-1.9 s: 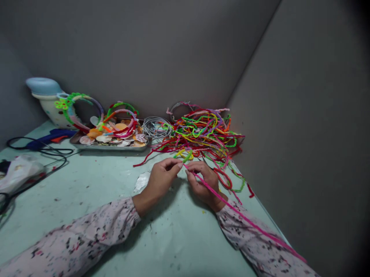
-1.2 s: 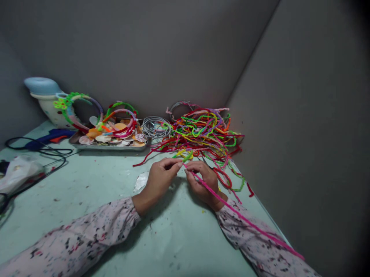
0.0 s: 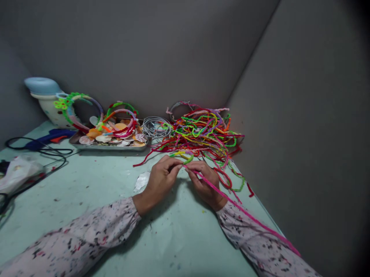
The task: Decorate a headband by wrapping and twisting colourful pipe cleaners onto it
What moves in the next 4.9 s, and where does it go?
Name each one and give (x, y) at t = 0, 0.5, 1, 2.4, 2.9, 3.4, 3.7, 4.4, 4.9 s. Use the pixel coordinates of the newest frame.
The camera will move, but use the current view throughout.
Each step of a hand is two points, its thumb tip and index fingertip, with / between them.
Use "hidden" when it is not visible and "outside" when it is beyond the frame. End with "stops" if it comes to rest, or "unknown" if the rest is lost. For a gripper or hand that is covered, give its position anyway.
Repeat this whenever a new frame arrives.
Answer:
long pink pipe cleaner: (237, 206) (238, 202) (240, 196) (233, 181) (234, 180) (241, 201) (242, 198) (244, 191) (244, 195)
left hand: (180, 165)/(184, 164) (181, 168)/(186, 168) (183, 170)/(188, 171) (181, 170)/(184, 170) (182, 169)/(185, 169) (183, 169)/(180, 177) stops

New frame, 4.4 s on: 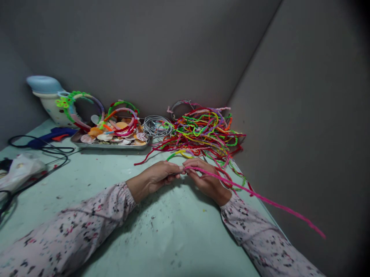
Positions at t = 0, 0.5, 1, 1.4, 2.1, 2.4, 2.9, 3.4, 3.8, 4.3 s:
long pink pipe cleaner: (246, 190) (245, 194) (232, 199) (232, 201) (231, 209) stops

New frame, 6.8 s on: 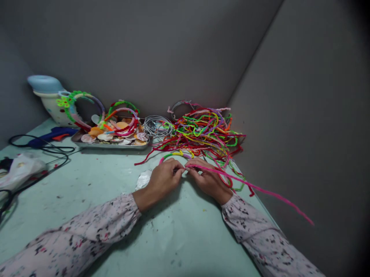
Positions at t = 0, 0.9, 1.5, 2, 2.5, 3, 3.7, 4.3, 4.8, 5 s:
long pink pipe cleaner: (243, 182) (249, 174) (260, 171) (237, 156) (226, 133) (218, 128) (188, 111) (185, 128) stops

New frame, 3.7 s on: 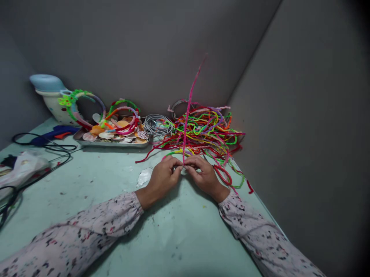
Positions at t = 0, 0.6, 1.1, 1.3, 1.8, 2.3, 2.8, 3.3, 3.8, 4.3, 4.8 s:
long pink pipe cleaner: (188, 109) (185, 126) (186, 126) (185, 127) (185, 126) (186, 128) (184, 133) (179, 137) stops
thin headband partly wrapped in pink, green and yellow: (178, 152) (178, 151) (178, 150) (178, 150) (177, 149) (178, 146) (180, 149) (181, 160) (182, 161) stops
left hand: (181, 167)/(184, 168) (179, 168)/(182, 169) (180, 170)/(182, 171) (179, 169)/(182, 170) (180, 168)/(183, 169) (180, 168)/(182, 163) (180, 166)/(180, 154) (180, 166)/(185, 163) (183, 167)/(184, 166) stops

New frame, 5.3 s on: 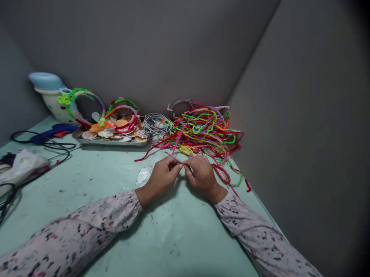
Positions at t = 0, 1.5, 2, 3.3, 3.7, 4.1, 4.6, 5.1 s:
long pink pipe cleaner: (179, 137) (180, 140) (179, 143) (124, 179) (134, 189) (134, 188) (134, 188) (138, 186)
thin headband partly wrapped in pink, green and yellow: (185, 163) (187, 154) (191, 146) (185, 152) (182, 153) stops
left hand: (182, 165)/(182, 167) (181, 162)/(177, 172) (179, 158)/(178, 154) (181, 163)/(186, 156) (183, 165)/(185, 163) (185, 167)/(184, 165) (185, 168)/(183, 169) (186, 169)/(182, 169)
right hand: (186, 167)/(183, 166) (184, 170)/(183, 170) (196, 160)/(193, 160) (190, 163)/(187, 163) (188, 166)/(185, 165) (187, 167)/(184, 164) (187, 168)/(184, 167) (187, 169)/(184, 168)

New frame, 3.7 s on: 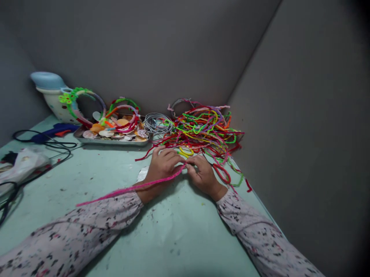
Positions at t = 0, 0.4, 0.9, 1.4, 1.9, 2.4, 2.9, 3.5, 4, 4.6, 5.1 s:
long pink pipe cleaner: (134, 188) (135, 187) (135, 187) (138, 185) (138, 185) (143, 180) (143, 181) (139, 171) (133, 161) (133, 158) (140, 149)
left hand: (184, 165)/(186, 163) (186, 167)/(184, 165) (186, 168)/(184, 168) (186, 168)/(182, 168) (184, 167)/(182, 168) (184, 167)/(181, 169) (183, 166)/(183, 168) (182, 166)/(181, 168) (182, 167)/(182, 168) (183, 166)/(183, 167) (182, 165)/(180, 171)

